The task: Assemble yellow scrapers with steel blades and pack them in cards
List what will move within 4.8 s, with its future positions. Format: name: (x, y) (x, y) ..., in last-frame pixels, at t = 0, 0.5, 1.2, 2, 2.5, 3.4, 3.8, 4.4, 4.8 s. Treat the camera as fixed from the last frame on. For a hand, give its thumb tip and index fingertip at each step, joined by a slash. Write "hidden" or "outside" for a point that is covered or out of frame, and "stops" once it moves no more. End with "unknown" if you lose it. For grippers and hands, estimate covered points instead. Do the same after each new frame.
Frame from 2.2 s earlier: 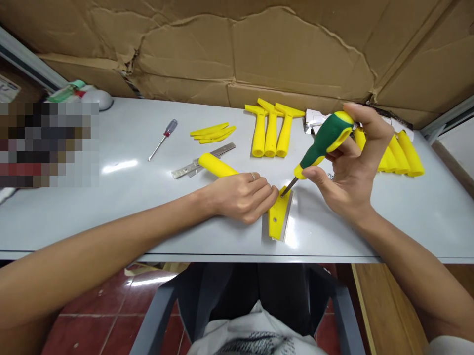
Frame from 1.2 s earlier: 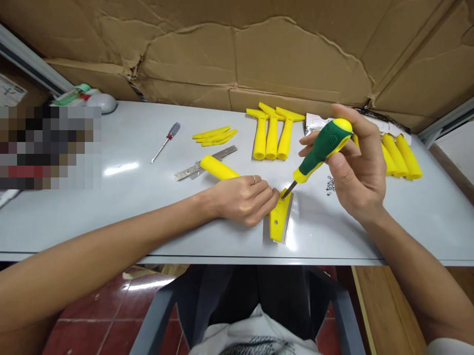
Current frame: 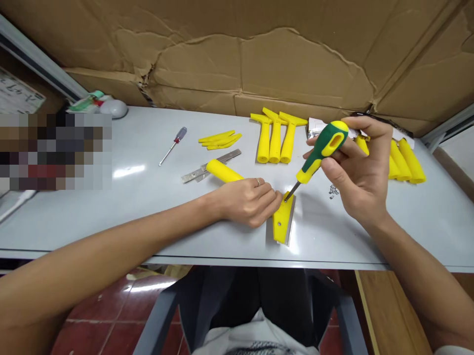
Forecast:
green and yellow screwdriver: (317, 156) (317, 156) (316, 159) (325, 152) (363, 129) (314, 183) (313, 183) (338, 114) (337, 129)
yellow scraper with steel blade: (279, 214) (279, 214) (280, 214) (279, 214) (280, 191) (283, 177) (283, 178) (284, 190) (284, 193)
left hand: (278, 200)/(273, 198) (278, 200)/(276, 198) (277, 199)/(271, 200) (278, 201)/(274, 198) (272, 179)/(284, 172) (269, 177)/(285, 162) (269, 179)/(288, 164) (277, 191)/(284, 177) (279, 195)/(283, 181)
right hand: (320, 173)/(343, 128) (319, 176)/(348, 131) (316, 181)/(343, 124) (317, 175)/(369, 112) (348, 145)/(417, 92) (296, 172)/(302, 180) (295, 173)/(299, 179) (335, 115)/(358, 87) (321, 146)/(362, 98)

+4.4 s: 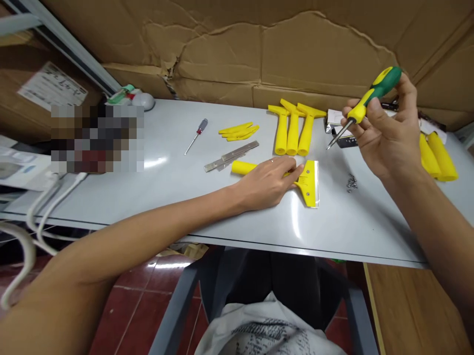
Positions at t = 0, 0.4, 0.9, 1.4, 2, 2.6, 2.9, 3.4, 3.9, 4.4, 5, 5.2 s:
green and yellow screwdriver: (367, 103) (366, 119) (347, 131) (347, 130) (345, 132) (344, 132) (349, 136) (350, 130) (352, 134) (360, 122) (347, 131) (346, 131)
left hand: (295, 182)/(302, 169) (296, 186)/(301, 173) (297, 185)/(301, 173) (293, 184)/(303, 174) (298, 183)/(302, 178) stops
right hand: (364, 104)/(393, 72) (347, 136)/(397, 85) (335, 145)/(371, 101) (338, 152)/(365, 103) (323, 166)/(367, 107) (316, 173)/(360, 101) (312, 162)/(368, 105) (326, 159)/(375, 95) (319, 164)/(375, 104) (347, 149)/(396, 85) (346, 148)/(371, 98) (341, 151)/(366, 96)

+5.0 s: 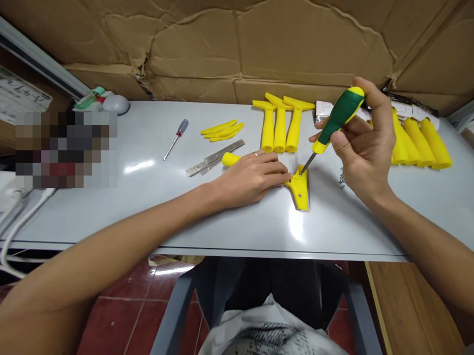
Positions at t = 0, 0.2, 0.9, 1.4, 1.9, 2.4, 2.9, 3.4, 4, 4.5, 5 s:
green and yellow screwdriver: (333, 124) (331, 124) (325, 127) (329, 127) (335, 124) (331, 124) (340, 129) (350, 120) (332, 124) (333, 127) (337, 129)
right hand: (333, 142)/(357, 84) (327, 147)/(351, 82) (313, 161)/(340, 93) (315, 154)/(351, 91) (318, 154)/(364, 80) (325, 153)/(347, 90) (315, 149)/(355, 83) (322, 152)/(383, 65) (323, 149)/(351, 79) (327, 153)/(340, 91) (311, 151)/(353, 106)

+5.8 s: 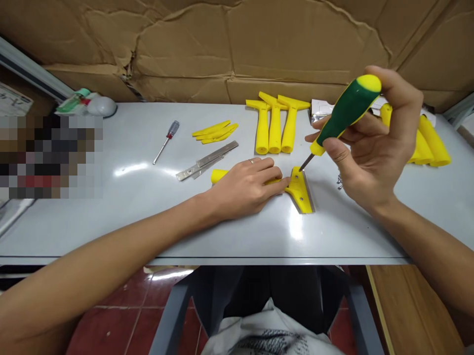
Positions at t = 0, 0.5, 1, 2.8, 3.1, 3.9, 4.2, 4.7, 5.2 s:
green and yellow screwdriver: (341, 116) (334, 125) (331, 125) (327, 127) (349, 109) (314, 177) stops
yellow scraper with steel blade: (293, 188) (293, 189) (292, 189) (295, 191) (295, 192) (288, 187) (274, 150) (258, 126) (222, 109)
black and white packaging card: (321, 110) (321, 110) (321, 110) (321, 110) (321, 110) (334, 119) (338, 123) (352, 104) (323, 117)
left hand: (282, 187)/(289, 181) (282, 188)/(288, 182) (281, 187)/(289, 182) (284, 191)/(290, 186) (285, 192)/(289, 186) (280, 185)/(295, 172) (270, 160)/(281, 119) (267, 142)/(257, 118) (216, 70)/(217, 91)
right hand: (314, 154)/(358, 83) (326, 143)/(349, 85) (327, 148)/(339, 86) (320, 151)/(344, 78) (334, 124)/(363, 62) (344, 137)/(332, 115) (338, 135)/(335, 109) (365, 106)/(368, 86) (335, 138)/(325, 94)

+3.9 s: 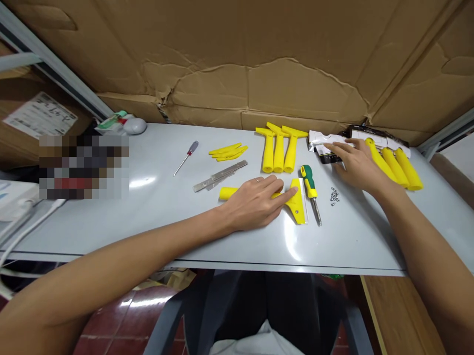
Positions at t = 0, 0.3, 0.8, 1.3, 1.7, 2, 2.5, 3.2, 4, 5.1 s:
yellow scraper with steel blade: (289, 201) (280, 171) (269, 153) (244, 139) (238, 126) (252, 132) (248, 129) (301, 191) (304, 190) (390, 152)
black and white packaging card: (327, 148) (331, 151) (340, 139) (317, 150) (304, 171) (292, 185) (287, 167) (292, 176) (283, 172) (370, 136)
left hand: (282, 200)/(295, 189) (275, 178)/(287, 149) (276, 165)/(268, 146) (245, 116)/(241, 127) (229, 98)/(230, 111) (241, 116)/(238, 123) (235, 115)/(230, 119) (279, 167)/(256, 169) (280, 168)/(271, 154) (277, 174)/(276, 170)
right hand: (336, 162)/(326, 144) (331, 160)/(328, 140) (349, 141)/(351, 128) (326, 165)/(319, 133) (315, 163)/(306, 165) (301, 170)/(293, 197) (320, 217)/(292, 152) (296, 184)/(294, 172) (291, 195)/(283, 167) (382, 147)/(382, 139)

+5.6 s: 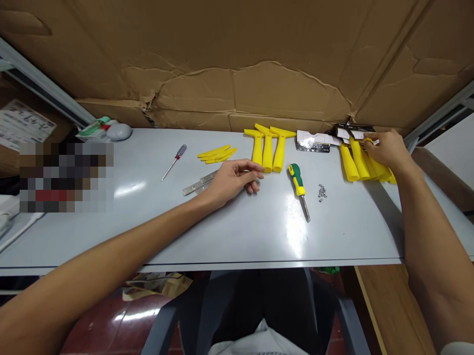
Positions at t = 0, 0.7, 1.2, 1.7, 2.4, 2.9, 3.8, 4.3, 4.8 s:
steel blade strip: (208, 177) (208, 177) (208, 177) (208, 177) (208, 177) (225, 172) (227, 160) (221, 173) hidden
left hand: (265, 174)/(264, 173) (265, 175)/(265, 174) (249, 164)/(258, 166) (224, 154)/(225, 142) (222, 155)/(228, 150) (222, 176)/(227, 173) (229, 170)/(222, 164) (217, 180)/(223, 173) (247, 175)/(264, 157)
right hand: (367, 141)/(365, 136) (367, 140)/(363, 134) (363, 146)/(363, 138) (385, 126)/(387, 119) (309, 163)/(301, 163) (286, 187)/(278, 181) (290, 181)/(283, 182) (289, 181)/(283, 181) (279, 185)/(274, 164)

